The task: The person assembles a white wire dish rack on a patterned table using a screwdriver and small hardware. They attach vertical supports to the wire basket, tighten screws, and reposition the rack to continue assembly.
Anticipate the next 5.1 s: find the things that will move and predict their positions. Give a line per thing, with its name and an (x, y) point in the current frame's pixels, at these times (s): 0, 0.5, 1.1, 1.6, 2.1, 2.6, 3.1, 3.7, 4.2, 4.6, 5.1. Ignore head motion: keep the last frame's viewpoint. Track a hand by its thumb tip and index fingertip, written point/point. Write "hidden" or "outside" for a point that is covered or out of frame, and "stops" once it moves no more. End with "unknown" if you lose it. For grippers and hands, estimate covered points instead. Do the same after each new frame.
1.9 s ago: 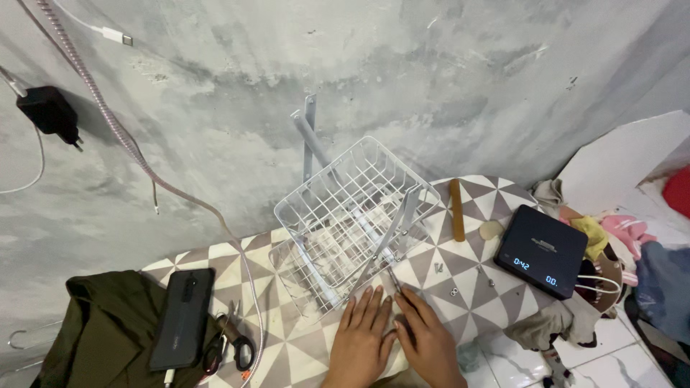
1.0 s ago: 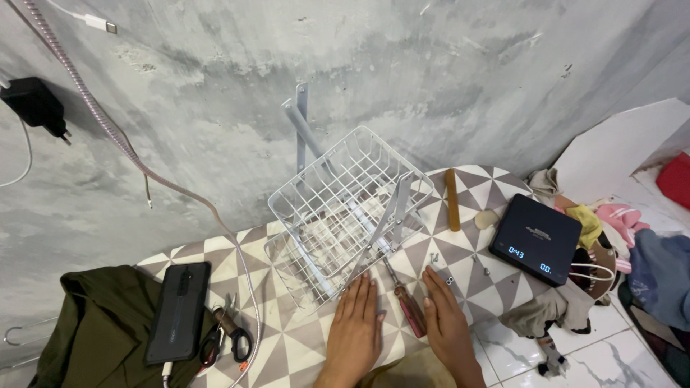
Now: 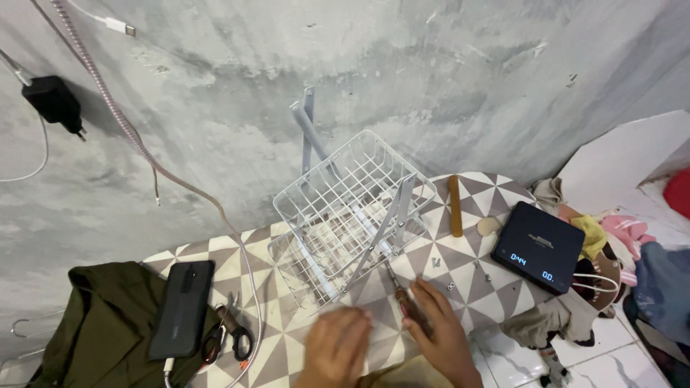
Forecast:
red-handled screwdriver: (404, 301) (405, 305) (438, 297) (448, 299) (460, 302) (473, 306) (430, 308) (438, 306) (439, 309) (431, 306) (433, 302)
left hand: (371, 326)/(368, 313) (355, 260)/(356, 245) (356, 262)/(353, 256) (355, 265)/(353, 255) (373, 258)/(365, 256) (370, 259)/(362, 244) (370, 259)/(372, 247) stops
right hand: (406, 321)/(414, 286) (417, 321)/(412, 292) (449, 326)/(436, 314) (472, 329)/(471, 312) (478, 332)/(485, 311) (474, 330)/(486, 304) (443, 332)/(443, 306) (458, 330)/(460, 317) (462, 334)/(475, 312) (447, 334)/(453, 329) (467, 323)/(468, 312)

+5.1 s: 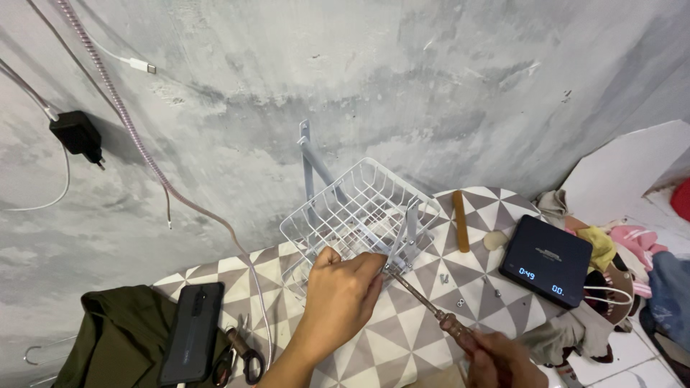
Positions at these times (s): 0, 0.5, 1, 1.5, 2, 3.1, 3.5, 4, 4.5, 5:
white wire rack with metal supports: (359, 226) (358, 226) (358, 221) (348, 209) stops
red-handled screwdriver: (446, 320) (446, 318) (446, 310) (426, 291) (428, 291) stops
small silver screw: (388, 267) (386, 266) (387, 259) (368, 240) stops
left hand: (378, 277)/(383, 265) (378, 276)/(381, 266) (380, 270)/(383, 258) (364, 249)/(365, 238) stops
right hand: (482, 342)/(482, 330) (483, 346)/(486, 328) (489, 336)/(488, 322) (452, 323)/(459, 299) (455, 326)/(461, 304) (465, 322)/(466, 298) (452, 323)/(455, 311) (450, 324)/(456, 311) (452, 324)/(456, 309) (457, 317)/(459, 302)

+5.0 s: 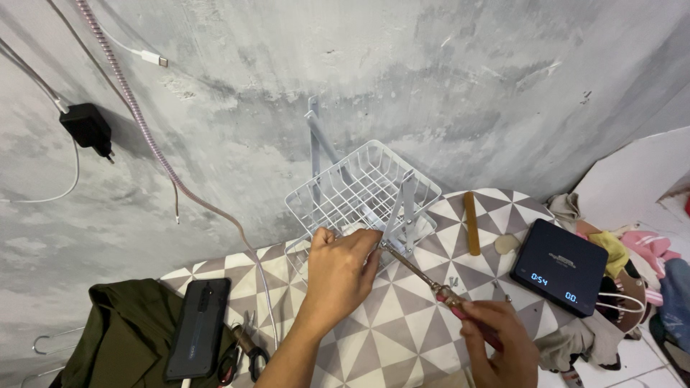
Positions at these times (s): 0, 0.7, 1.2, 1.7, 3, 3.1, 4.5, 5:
small silver screw: (383, 244) (382, 245) (385, 246) (386, 247) (387, 247) (387, 247) (388, 248) (390, 273)
right hand: (468, 322)/(470, 306) (468, 330)/(468, 316) (468, 324)/(464, 313) (486, 326)/(481, 304) (475, 327)/(478, 312) (470, 328)/(473, 318) stops

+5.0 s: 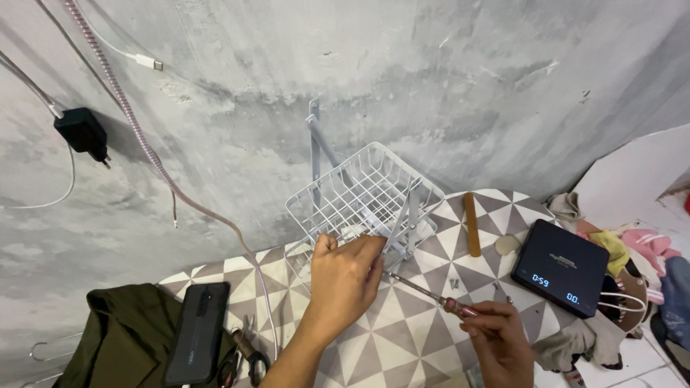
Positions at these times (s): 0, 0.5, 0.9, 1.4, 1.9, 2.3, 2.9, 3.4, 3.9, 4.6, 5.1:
red-handled screwdriver: (447, 304) (493, 317) (502, 312) (426, 308) (419, 312) stops
small silver screw: (389, 274) (447, 286) (457, 297) stops
left hand: (378, 259)/(382, 250) (381, 259)/(382, 248) (382, 258)/(384, 246) (379, 256)/(381, 246) (379, 255)/(381, 245) (380, 256)/(382, 241) (380, 258)/(383, 239) (382, 257)/(380, 237) (382, 256)/(373, 231) (382, 255)/(368, 235) (379, 254)/(379, 235)
right hand: (470, 328)/(468, 321) (515, 340)/(510, 326) (520, 343)/(509, 327) (441, 331)/(436, 319) (464, 259)/(470, 237) (383, 214)/(373, 220) (394, 237)/(380, 233) (392, 235)/(378, 231) (387, 240)/(381, 234) (387, 244)/(374, 236) (420, 188)/(409, 181)

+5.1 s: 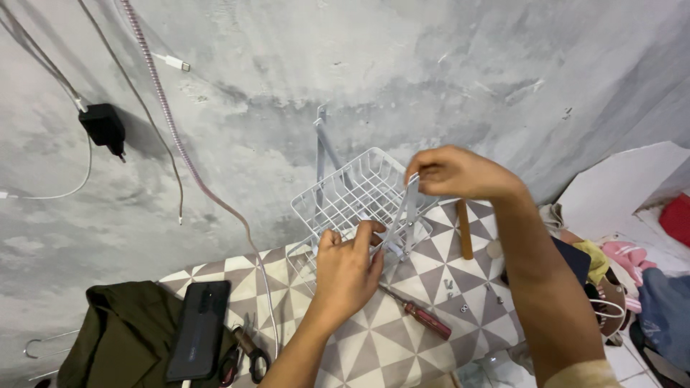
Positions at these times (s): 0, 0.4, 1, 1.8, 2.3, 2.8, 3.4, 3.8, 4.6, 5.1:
red-handled screwdriver: (414, 310) (414, 310) (414, 310) (469, 291) (468, 277) stops
left hand: (379, 250)/(381, 232) (379, 252)/(383, 237) (385, 250)/(388, 232) (403, 234)/(399, 224) (403, 231)/(394, 228) (403, 230)/(397, 223) (403, 232)/(398, 226) (405, 233)/(402, 228) stops
right hand: (418, 190)/(408, 183) (454, 279)/(456, 272) (450, 308)/(451, 295) (475, 312)/(478, 292) (471, 297)/(478, 277) (474, 291)/(475, 276) (464, 307)/(479, 285) (471, 304)/(486, 289) (469, 301)/(477, 287) (481, 296)/(483, 282)

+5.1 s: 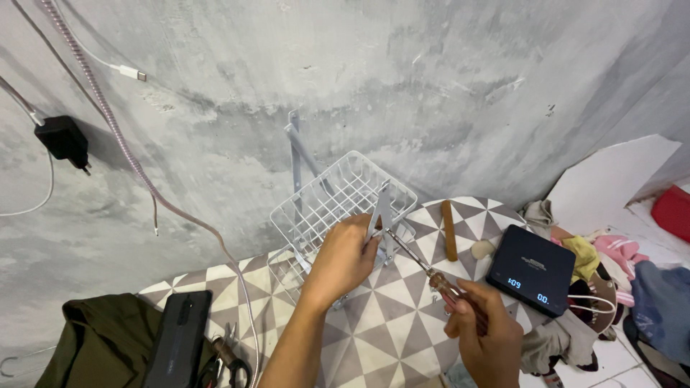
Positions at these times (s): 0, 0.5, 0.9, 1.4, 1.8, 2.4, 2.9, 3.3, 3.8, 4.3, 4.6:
right hand: (460, 300)/(462, 285) (439, 307)/(444, 303) (457, 310)/(461, 297) (452, 315)/(468, 291) (446, 311)/(447, 304) (447, 312)/(450, 298) (461, 305)/(464, 297) (451, 311)/(469, 287) (449, 313)/(452, 302) (452, 314)/(454, 299) (457, 316)/(476, 294)

